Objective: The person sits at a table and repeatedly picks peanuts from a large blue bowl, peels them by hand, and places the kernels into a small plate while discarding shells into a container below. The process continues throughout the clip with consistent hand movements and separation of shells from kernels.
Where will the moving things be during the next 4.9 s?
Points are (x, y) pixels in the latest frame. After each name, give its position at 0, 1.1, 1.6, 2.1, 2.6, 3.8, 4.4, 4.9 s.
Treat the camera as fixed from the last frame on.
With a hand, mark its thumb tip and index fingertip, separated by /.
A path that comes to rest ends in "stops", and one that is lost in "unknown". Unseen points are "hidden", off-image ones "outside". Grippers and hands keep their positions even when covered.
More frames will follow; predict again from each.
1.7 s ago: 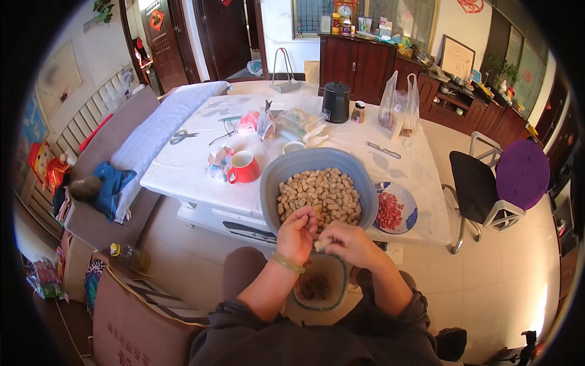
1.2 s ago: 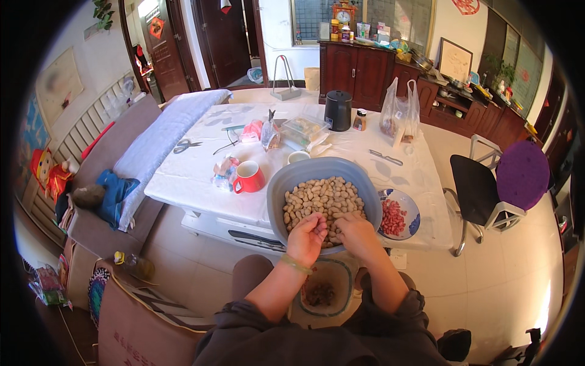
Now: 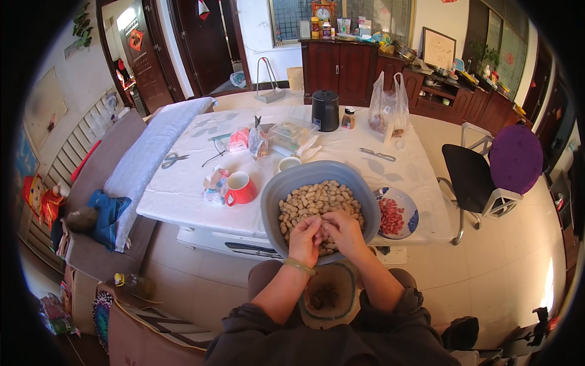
peanut pod: (322, 220) (320, 218) (323, 221) (320, 222) (323, 220) (326, 221) (332, 218) (330, 261)
handful of red peanut kernels: hidden hidden (326, 234) (321, 234) (319, 232) (321, 236) (321, 237) (299, 233)
left hand: (318, 219)/(319, 218) (316, 219)/(326, 217) (313, 218)/(323, 211) (311, 220)/(321, 212) (313, 221)/(323, 214) (315, 223)/(322, 218) (317, 224)/(324, 219) (293, 220)/(301, 218)
right hand: (325, 225)/(327, 219) (324, 224)/(323, 220) (330, 218)/(323, 219) (328, 223)/(323, 215) (329, 227)/(325, 218) (330, 229)/(327, 219) (335, 224)/(332, 215) (338, 265)/(330, 258)

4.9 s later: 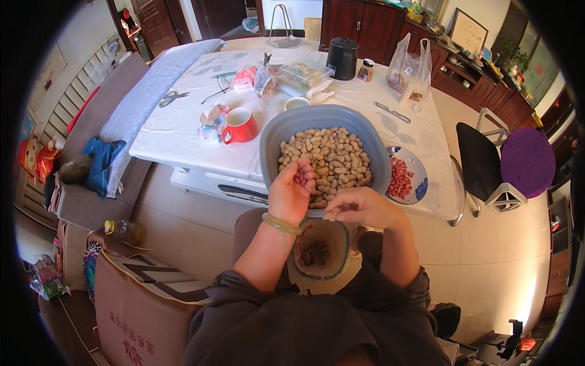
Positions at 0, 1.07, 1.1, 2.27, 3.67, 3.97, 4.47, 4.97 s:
handful of red peanut kernels: (300, 178) (308, 182) (308, 182) hidden (330, 192) (329, 192) (326, 193) hidden
left hand: (294, 163)/(304, 161) (303, 167)/(312, 166) (304, 167)/(312, 166) (333, 179)/(334, 177) (324, 172)/(328, 174) (325, 170)/(332, 160) (321, 169)/(335, 171) (320, 171)/(332, 169)
right hand: (340, 220)/(331, 211) (347, 174)/(346, 169) (347, 174)/(345, 168) (340, 175)/(339, 172) (333, 169)/(331, 169) (332, 168)/(330, 169) (330, 173)/(329, 170) (330, 174)/(329, 175)

